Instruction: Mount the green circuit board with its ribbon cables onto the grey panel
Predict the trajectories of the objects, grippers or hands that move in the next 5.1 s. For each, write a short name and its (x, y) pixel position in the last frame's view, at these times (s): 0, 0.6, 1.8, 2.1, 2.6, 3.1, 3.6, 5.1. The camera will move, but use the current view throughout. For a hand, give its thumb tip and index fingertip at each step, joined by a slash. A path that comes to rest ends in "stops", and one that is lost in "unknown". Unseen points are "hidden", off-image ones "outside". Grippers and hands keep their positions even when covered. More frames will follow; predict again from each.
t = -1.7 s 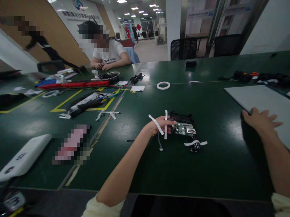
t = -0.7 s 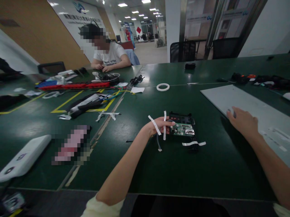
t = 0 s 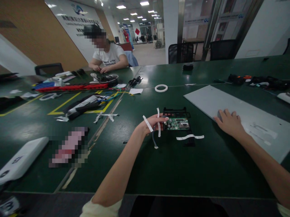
grey metal panel: (238, 118) (212, 121) (192, 130) (189, 130) stops
green circuit board in black bracket with cables: (177, 123) (178, 121) (176, 123) (178, 123) (183, 126) stops
white tape strip: (148, 124) (146, 123) (145, 124) (147, 124) (153, 126) (152, 124) (154, 126) (155, 127)
white tape strip: (190, 137) (191, 136) (189, 137) (190, 139) (195, 141) (194, 137) stops
white tape strip: (159, 122) (158, 121) (157, 121) (158, 123) (163, 125) (165, 126) stops
left hand: (169, 120)/(171, 116) (169, 119)/(170, 114) (167, 119)/(169, 115) (169, 120)/(171, 116) (175, 124)/(176, 120) (167, 115)/(165, 113) (167, 116)/(164, 105) (169, 116)/(169, 108)
right hand: (216, 118)/(220, 112) (199, 130)/(196, 118) (194, 138)/(189, 124) (198, 122)/(192, 116) (194, 134)/(192, 111) (193, 131)/(191, 112) (191, 131)/(190, 114) (195, 126)/(189, 119)

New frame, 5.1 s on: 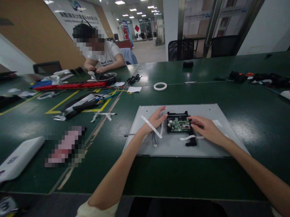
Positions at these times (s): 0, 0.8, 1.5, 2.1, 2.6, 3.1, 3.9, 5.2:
white tape strip: (152, 127) (158, 130) (181, 113) (187, 113) (187, 115) (188, 117) (187, 117) (189, 113)
left hand: (166, 116)/(166, 107) (169, 114)/(168, 107) (160, 114)/(161, 107) (170, 117)/(175, 108) (179, 115)/(182, 112) (179, 117)/(183, 114) (178, 117)/(182, 114) (178, 116)/(179, 105)
right hand: (193, 126)/(187, 119) (173, 137)/(170, 129) (191, 120)/(190, 117) (194, 118)/(192, 116) (192, 119)/(191, 118) (194, 121)/(193, 118) (193, 122)/(189, 122) (195, 117)/(193, 116)

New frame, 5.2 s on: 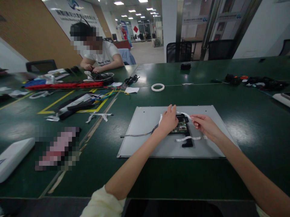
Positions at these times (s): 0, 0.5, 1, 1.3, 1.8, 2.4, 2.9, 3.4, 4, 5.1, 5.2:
left hand: (175, 118)/(176, 106) (175, 118)/(179, 115) (176, 118)/(179, 117) (176, 118)/(180, 116) (174, 118)/(179, 114) (173, 119)/(181, 115) (176, 124)/(185, 120) (179, 123)/(186, 118) (180, 128)/(183, 128) (182, 126)/(188, 127) (184, 126)/(191, 129)
right hand: (191, 119)/(190, 118) (189, 122)/(188, 122) (190, 124)/(190, 123) (189, 124)/(190, 121) (198, 126)/(195, 127) (195, 127)/(188, 126) (195, 127)/(189, 126) (198, 126)/(192, 125) (194, 141)/(193, 139) (195, 131)/(191, 126) (194, 132)/(190, 127)

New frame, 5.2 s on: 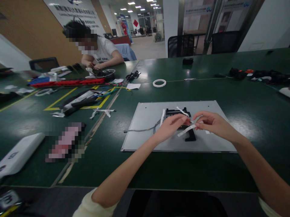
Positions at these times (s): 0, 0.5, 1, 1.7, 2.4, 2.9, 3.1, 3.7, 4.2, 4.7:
white tape strip: (187, 130) (191, 126) (190, 129) (190, 127) (190, 128) (191, 130) (191, 131) (191, 131) (191, 131) (194, 130)
left hand: (186, 120)/(192, 123) (189, 129)/(189, 130) (189, 130)/(190, 132) (187, 127)/(186, 133) (187, 128)/(187, 131) (186, 130)/(186, 134) (186, 130)/(185, 134) (186, 132)/(184, 133) (186, 132)/(183, 133) (184, 132)/(182, 133)
right hand: (195, 126)/(192, 121) (195, 126)/(192, 128) (193, 131)/(192, 132) (194, 128)/(194, 130) (193, 129)/(195, 132) (196, 129)/(194, 127) (196, 130)/(194, 128) (197, 130)/(195, 127) (197, 132)/(197, 127) (200, 127)/(196, 127)

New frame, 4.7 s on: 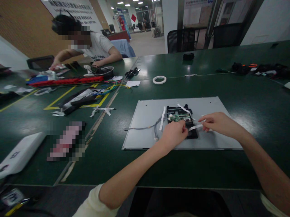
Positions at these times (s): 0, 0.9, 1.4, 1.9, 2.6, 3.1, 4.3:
left hand: (185, 130)/(184, 131) (186, 128)/(184, 129) (187, 129)/(186, 123) (191, 121)/(191, 120) (190, 129)/(190, 135) (189, 130)/(189, 135) (191, 131)/(185, 134)
right hand: (202, 124)/(198, 124) (203, 125)/(200, 124) (202, 126)/(197, 126) (201, 132)/(200, 132) (201, 128)/(202, 131) (201, 128)/(201, 131) (199, 130)/(202, 131)

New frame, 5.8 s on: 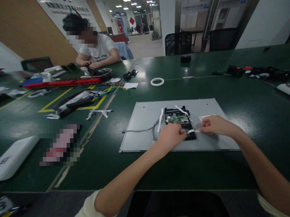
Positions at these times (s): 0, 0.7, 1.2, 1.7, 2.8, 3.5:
white tape strip: (160, 121) (160, 121) (160, 121) (158, 122) (175, 125) (178, 118)
left hand: (184, 133)/(180, 136) (156, 110)/(157, 111) (161, 112)/(163, 106) (160, 110)/(159, 107) (169, 111)/(167, 109) (173, 109)/(176, 109)
right hand: (200, 130)/(204, 131) (200, 119)/(201, 121) (194, 120)/(192, 119) (182, 137)/(174, 127) (186, 127)/(182, 114) (184, 126)/(182, 125)

